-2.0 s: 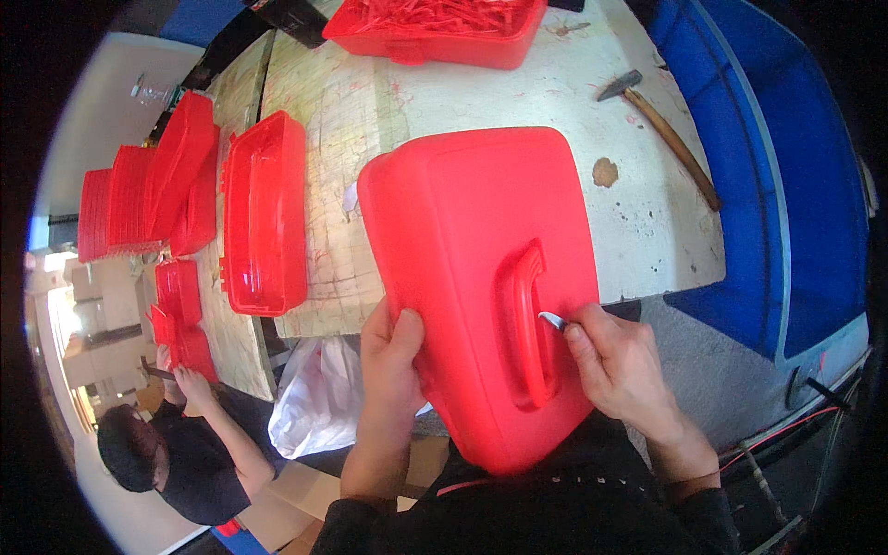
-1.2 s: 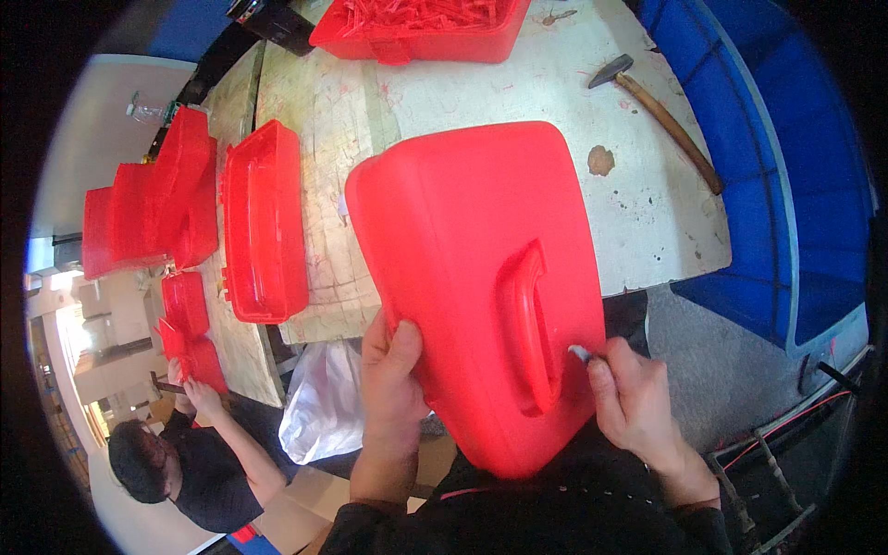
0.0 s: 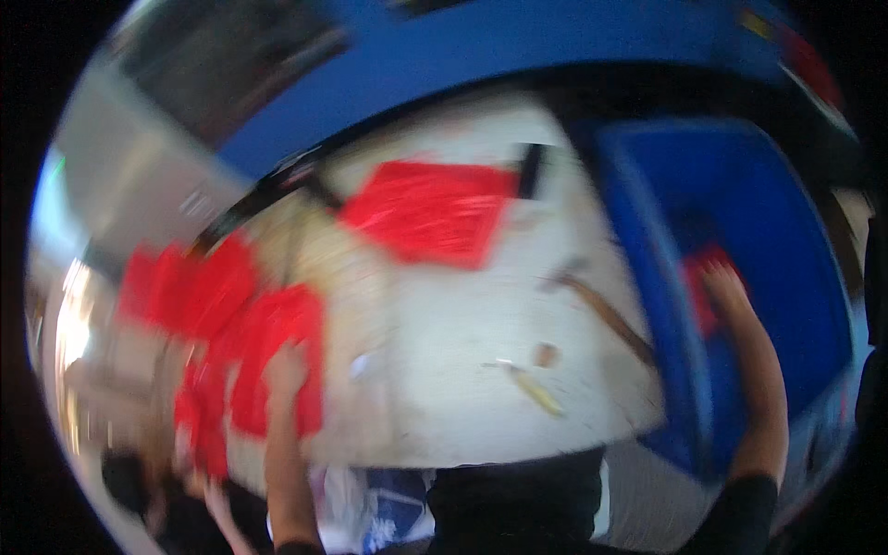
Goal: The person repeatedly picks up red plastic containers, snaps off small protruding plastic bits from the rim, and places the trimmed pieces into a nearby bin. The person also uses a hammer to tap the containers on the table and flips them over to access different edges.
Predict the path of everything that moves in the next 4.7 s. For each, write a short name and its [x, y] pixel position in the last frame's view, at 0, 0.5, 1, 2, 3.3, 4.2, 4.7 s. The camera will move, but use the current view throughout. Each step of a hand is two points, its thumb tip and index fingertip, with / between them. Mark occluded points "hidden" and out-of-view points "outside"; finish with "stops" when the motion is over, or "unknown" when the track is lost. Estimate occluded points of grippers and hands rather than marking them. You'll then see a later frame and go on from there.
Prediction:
red plastic toolbox lid: [706, 289] hidden hidden [433, 403] [434, 406] [450, 398] [452, 436]
thin red plastic strip: hidden hidden hidden hidden [480, 244] [570, 414] [537, 426]
left hand: [303, 347]/[294, 346] [308, 390]/[299, 400] [400, 400]/[361, 359] [397, 492]/[401, 476] [417, 351]/[412, 336] [439, 321]/[435, 301] [437, 404]/[447, 381]
right hand: [712, 289]/[703, 268] [724, 260]/[719, 248] unknown

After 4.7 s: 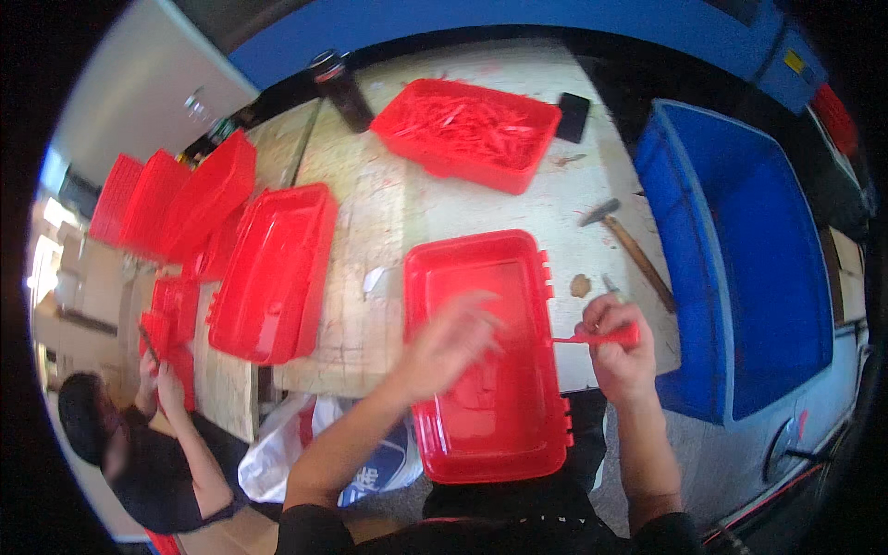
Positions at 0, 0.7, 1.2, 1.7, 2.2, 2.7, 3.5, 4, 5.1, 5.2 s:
red plastic toolbox lid: [484, 357] [465, 368] [458, 356] [487, 354] [489, 358] [488, 358] [490, 367] [496, 365] [498, 359] [495, 356]
thin red plastic strip: [599, 337] hidden hidden [481, 262] [483, 271] [479, 272] [479, 283] [479, 278] hidden hidden
left hand: [474, 317]/[481, 295] [555, 344]/[554, 320] [547, 319]/[543, 311] [448, 256]/[455, 236] [474, 281]/[460, 268] [467, 277]/[455, 270] [465, 284]/[456, 281] [469, 281]/[458, 275] [503, 268]/[485, 257] [489, 264]/[474, 253]
right hand: [587, 355]/[594, 335] [554, 343]/[545, 325] [546, 335]/[554, 298] [506, 278]/[513, 271] [491, 279]/[500, 275] [493, 280]/[500, 278] [479, 279]/[474, 295] [482, 274]/[477, 289] [510, 136]/[523, 134] [507, 144]/[518, 140]

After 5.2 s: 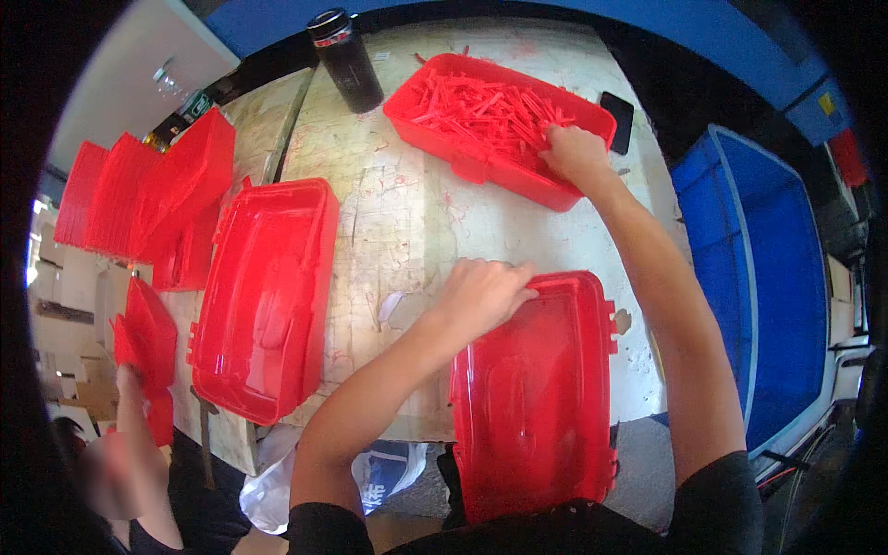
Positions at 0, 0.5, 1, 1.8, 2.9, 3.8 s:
red plastic toolbox lid: [533, 397] [528, 319] [555, 324] [525, 389] [521, 418] [508, 417]
thin red plastic strip: [547, 144] [615, 245] [569, 433] [653, 370] [557, 303] [520, 309]
left hand: [530, 294]/[511, 279] [421, 320]/[402, 296] [588, 419]/[614, 371] [536, 285]/[522, 271] [526, 312]/[539, 285] [504, 312]/[496, 302]
right hand: [547, 146]/[557, 141] [655, 220]/[643, 215] [593, 437]/[600, 427] [660, 377]/[649, 372] [562, 322]/[575, 316] [524, 318]/[539, 327]

